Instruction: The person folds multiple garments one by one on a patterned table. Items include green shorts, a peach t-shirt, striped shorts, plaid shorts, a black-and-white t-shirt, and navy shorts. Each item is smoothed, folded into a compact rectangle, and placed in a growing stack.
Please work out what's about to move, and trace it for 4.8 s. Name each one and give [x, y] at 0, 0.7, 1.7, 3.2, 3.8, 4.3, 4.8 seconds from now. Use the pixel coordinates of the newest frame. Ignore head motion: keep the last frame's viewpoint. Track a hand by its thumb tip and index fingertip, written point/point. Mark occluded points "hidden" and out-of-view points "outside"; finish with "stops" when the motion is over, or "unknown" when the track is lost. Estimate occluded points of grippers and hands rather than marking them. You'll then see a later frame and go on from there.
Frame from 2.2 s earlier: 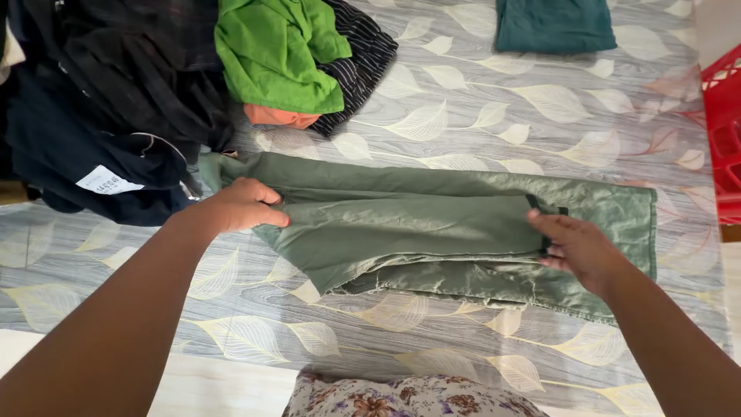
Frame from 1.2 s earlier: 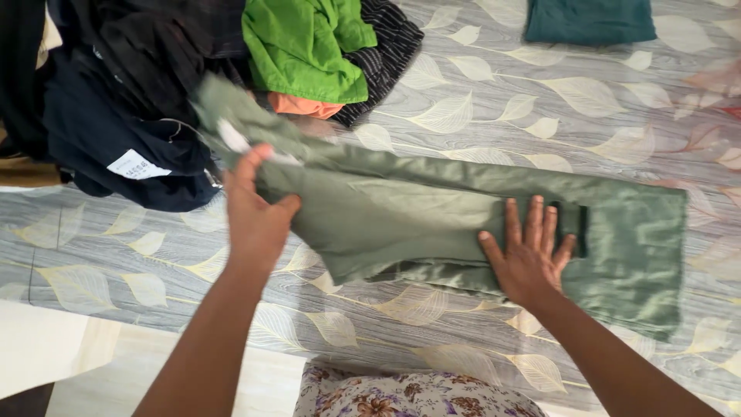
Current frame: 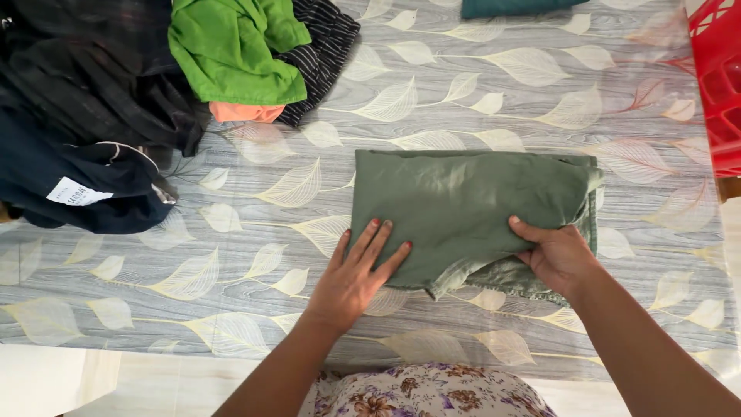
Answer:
olive green trousers: [475, 218] [477, 211] [530, 208] [472, 9] outside outside outside
bright green shorts: [235, 49] [235, 49] [235, 49] [235, 49] [235, 49] [235, 49] [273, 35]
left hand: [362, 272]/[409, 242] [386, 216]/[376, 152] [529, 280]/[552, 216] [418, 28]/outside outside outside [316, 74]/[316, 67]
right hand: [513, 216]/[511, 205] [415, 212]/[437, 176] [557, 194]/[586, 152] [494, 34]/[503, 28] outside [423, 16]/outside [387, 22]/[380, 36]

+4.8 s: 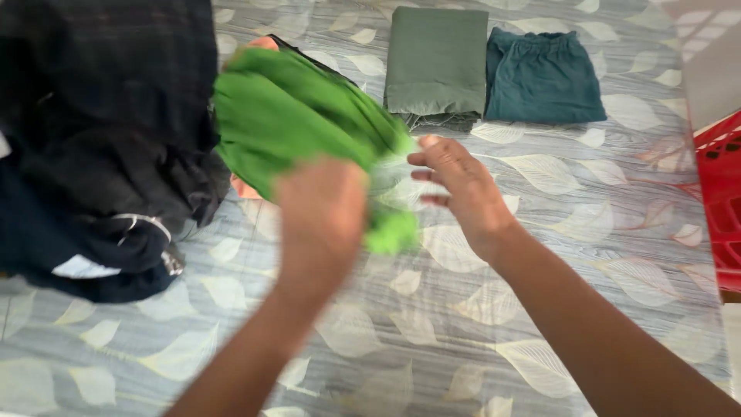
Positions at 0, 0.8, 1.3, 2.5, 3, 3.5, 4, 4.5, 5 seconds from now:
bright green shorts: [310, 137] [435, 338] [421, 288] [447, 267] [449, 262] [449, 260] [440, 267] [458, 274] [436, 269]
left hand: [353, 198]/[354, 194] [399, 286]/[394, 248] [335, 291]/[332, 285] [333, 300]/[323, 298] [341, 284]/[325, 285] [333, 256]/[319, 252] [360, 232]/[358, 237] [373, 215]/[364, 201] [387, 248]/[383, 258]
right hand: [430, 153]/[417, 154] [525, 300]/[530, 293] [490, 299]/[508, 296] [494, 338]/[513, 323] [533, 309]/[560, 271] [401, 271]/[400, 244] [369, 313]/[373, 246] [349, 305]/[363, 258] [445, 265]/[450, 223]

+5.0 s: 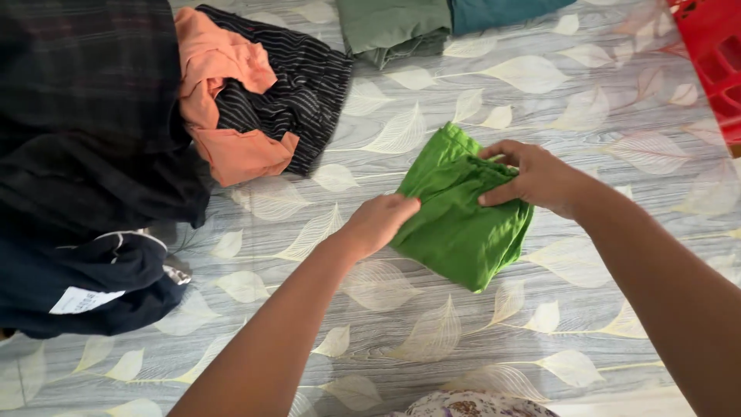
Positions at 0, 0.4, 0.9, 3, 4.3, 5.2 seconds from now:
bright green shorts: [465, 211] [465, 205] [478, 210] outside stops
peach t-shirt: [220, 102] [220, 102] [220, 102] [220, 102] outside [491, 249]
left hand: [413, 201]/[408, 214] [417, 195]/[413, 194] [431, 193]/[415, 198] outside unknown
right hand: [479, 203]/[472, 159] [468, 190]/[507, 149] [448, 232]/[490, 191] unknown

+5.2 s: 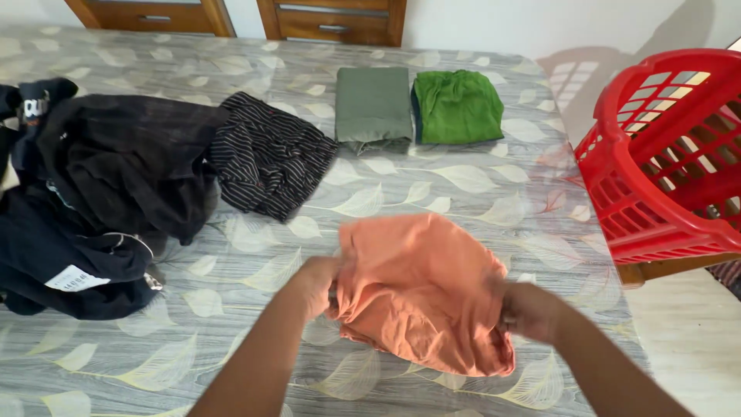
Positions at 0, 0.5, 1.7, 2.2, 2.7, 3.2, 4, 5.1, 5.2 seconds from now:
peach t-shirt: [423, 295] [434, 186] [408, 282] [417, 303] [416, 308] [444, 264] [434, 234] [465, 192] [461, 201]
left hand: [347, 248]/[361, 260] [316, 102]/[310, 97] [313, 320]/[324, 312] [334, 273]/[332, 279] [396, 251]/[396, 263] [421, 206]/[436, 212] [382, 183]/[398, 190] [394, 155]/[397, 142] [395, 170]/[403, 153]
right hand: [493, 271]/[476, 282] [604, 138]/[588, 144] [521, 332]/[514, 328] [512, 283]/[514, 289] [418, 270]/[419, 249] [465, 240]/[445, 239] [506, 179]/[481, 188] [590, 108]/[585, 126] [587, 105]/[585, 124]

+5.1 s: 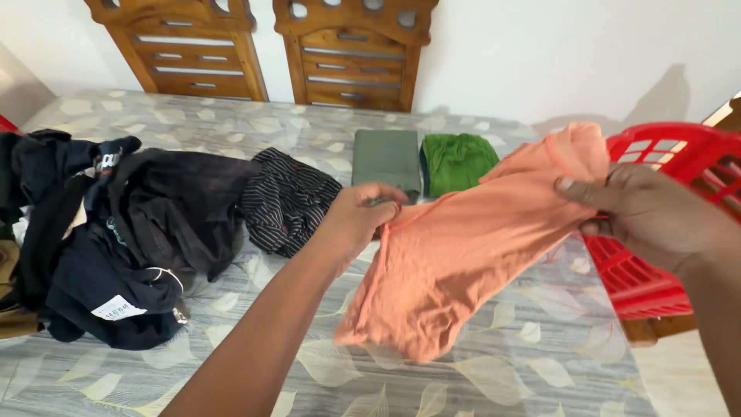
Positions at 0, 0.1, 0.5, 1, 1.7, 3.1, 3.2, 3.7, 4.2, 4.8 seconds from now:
peach t-shirt: [463, 249] [460, 258] [484, 181] [446, 300] [430, 377] [439, 374] [437, 369] [441, 349] stops
left hand: [398, 214]/[401, 202] [399, 227]/[407, 212] [410, 156]/[415, 148] [388, 328]/[399, 318] outside outside outside/[397, 412] [409, 334]/[404, 303] [397, 336]/[401, 299] [414, 353]/[391, 315]
right hand: [570, 180]/[568, 195] [567, 178]/[567, 193] [612, 91]/[593, 90] [538, 366]/[535, 340] outside outside outside/[466, 412] [473, 335]/[472, 326] [464, 347]/[475, 321] [431, 375]/[445, 315]

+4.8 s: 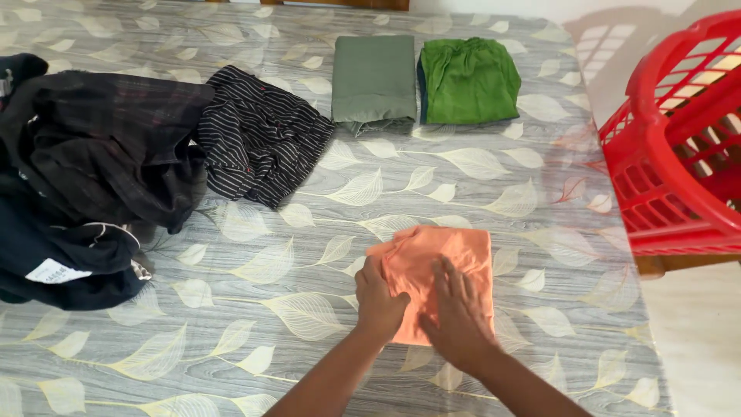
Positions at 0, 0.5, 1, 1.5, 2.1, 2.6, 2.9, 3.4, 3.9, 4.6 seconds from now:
peach t-shirt: [438, 284] [454, 282] [432, 293] [427, 146] [378, 73] [383, 73] [377, 80] stops
black pinstriped shorts: [265, 137] [265, 137] [265, 137] [265, 137] [265, 137] [265, 137] [268, 152] [317, 238] [324, 244] [362, 223]
left hand: [405, 295]/[380, 257] [433, 284]/[422, 268] [418, 265]/[407, 223] [386, 133]/[386, 129] [355, 60]/[341, 67] [324, 121]/[300, 74] [315, 175]/[293, 137] [340, 316]/[345, 274] [324, 322]/[332, 273] [320, 281]/[342, 237]
right hand: [422, 317]/[439, 256] [421, 316]/[429, 251] [453, 315]/[484, 299] [464, 127]/[459, 126] [404, 43]/[422, 22] [413, 72]/[416, 27] [388, 135]/[382, 105] [389, 305]/[370, 261] [395, 292]/[390, 273] [423, 198]/[419, 199]

